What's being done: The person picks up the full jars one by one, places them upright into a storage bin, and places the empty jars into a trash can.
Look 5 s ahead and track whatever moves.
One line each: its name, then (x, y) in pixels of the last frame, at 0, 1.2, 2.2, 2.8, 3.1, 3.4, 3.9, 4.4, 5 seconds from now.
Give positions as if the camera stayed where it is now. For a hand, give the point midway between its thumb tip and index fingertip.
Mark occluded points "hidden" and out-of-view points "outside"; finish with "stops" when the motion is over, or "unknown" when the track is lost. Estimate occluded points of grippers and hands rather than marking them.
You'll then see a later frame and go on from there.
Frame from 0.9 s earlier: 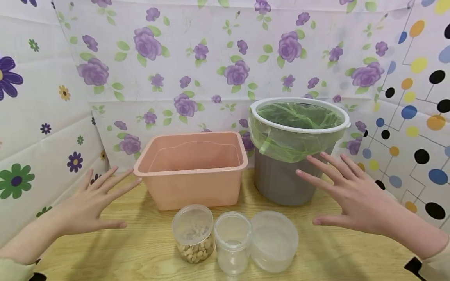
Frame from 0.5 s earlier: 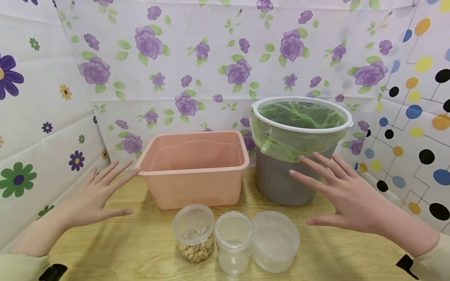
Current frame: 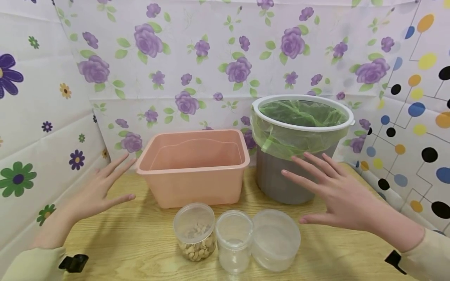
clear jar of nuts: (195, 232) (195, 232) (195, 232) (195, 232) (195, 232) (195, 232) (195, 234) (192, 235) (173, 193)
left hand: (135, 176) (143, 169) (142, 164) stops

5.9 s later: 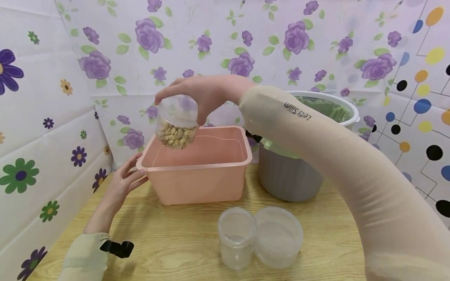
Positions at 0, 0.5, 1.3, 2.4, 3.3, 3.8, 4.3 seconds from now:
clear jar of nuts: (177, 122) (194, 135) (204, 151) (215, 160) stops
right hand: (177, 117) (194, 127) (201, 147) (200, 151) (204, 135) (210, 108) (247, 84)

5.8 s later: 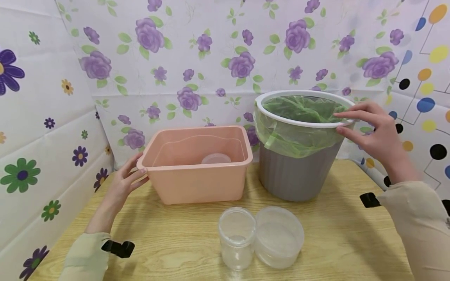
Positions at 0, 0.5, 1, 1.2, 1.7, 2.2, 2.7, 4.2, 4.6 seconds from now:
left hand: (145, 160) (144, 160) (144, 160) (145, 160) (145, 158) (161, 144) (195, 153) (240, 227) (239, 227)

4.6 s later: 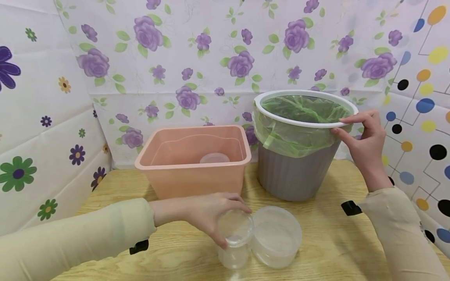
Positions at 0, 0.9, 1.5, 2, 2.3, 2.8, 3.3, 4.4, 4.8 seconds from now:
tall narrow empty clear jar: (234, 238) (236, 188) (237, 147) (239, 101) (241, 82) (256, 64) (274, 86) (295, 103) (298, 106)
left hand: (237, 227) (238, 180) (234, 140) (233, 96) (237, 80) (252, 60) (270, 81) (288, 100) (291, 103)

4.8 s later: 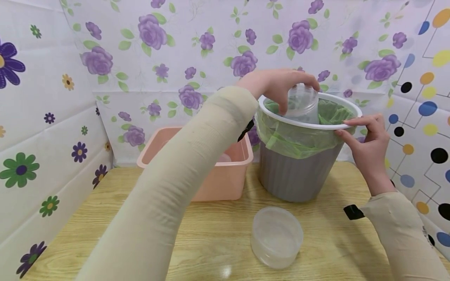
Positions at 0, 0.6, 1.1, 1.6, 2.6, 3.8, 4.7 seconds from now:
wide short empty clear jar: (277, 237) (277, 237) (277, 237) (277, 237) (277, 237) (278, 239) (267, 234)
left hand: (295, 104) (295, 105) (296, 103) (295, 104) (300, 179) (279, 232) (267, 229)

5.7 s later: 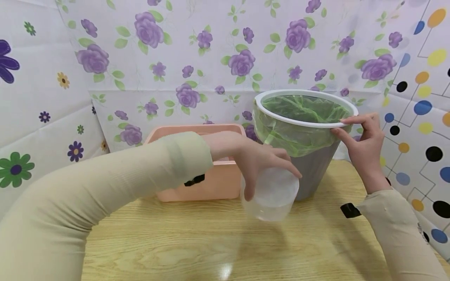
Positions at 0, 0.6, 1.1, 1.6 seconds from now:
wide short empty clear jar: (270, 192) (262, 162) (271, 116) (271, 75)
left hand: (271, 188) (264, 156) (270, 110) (272, 69)

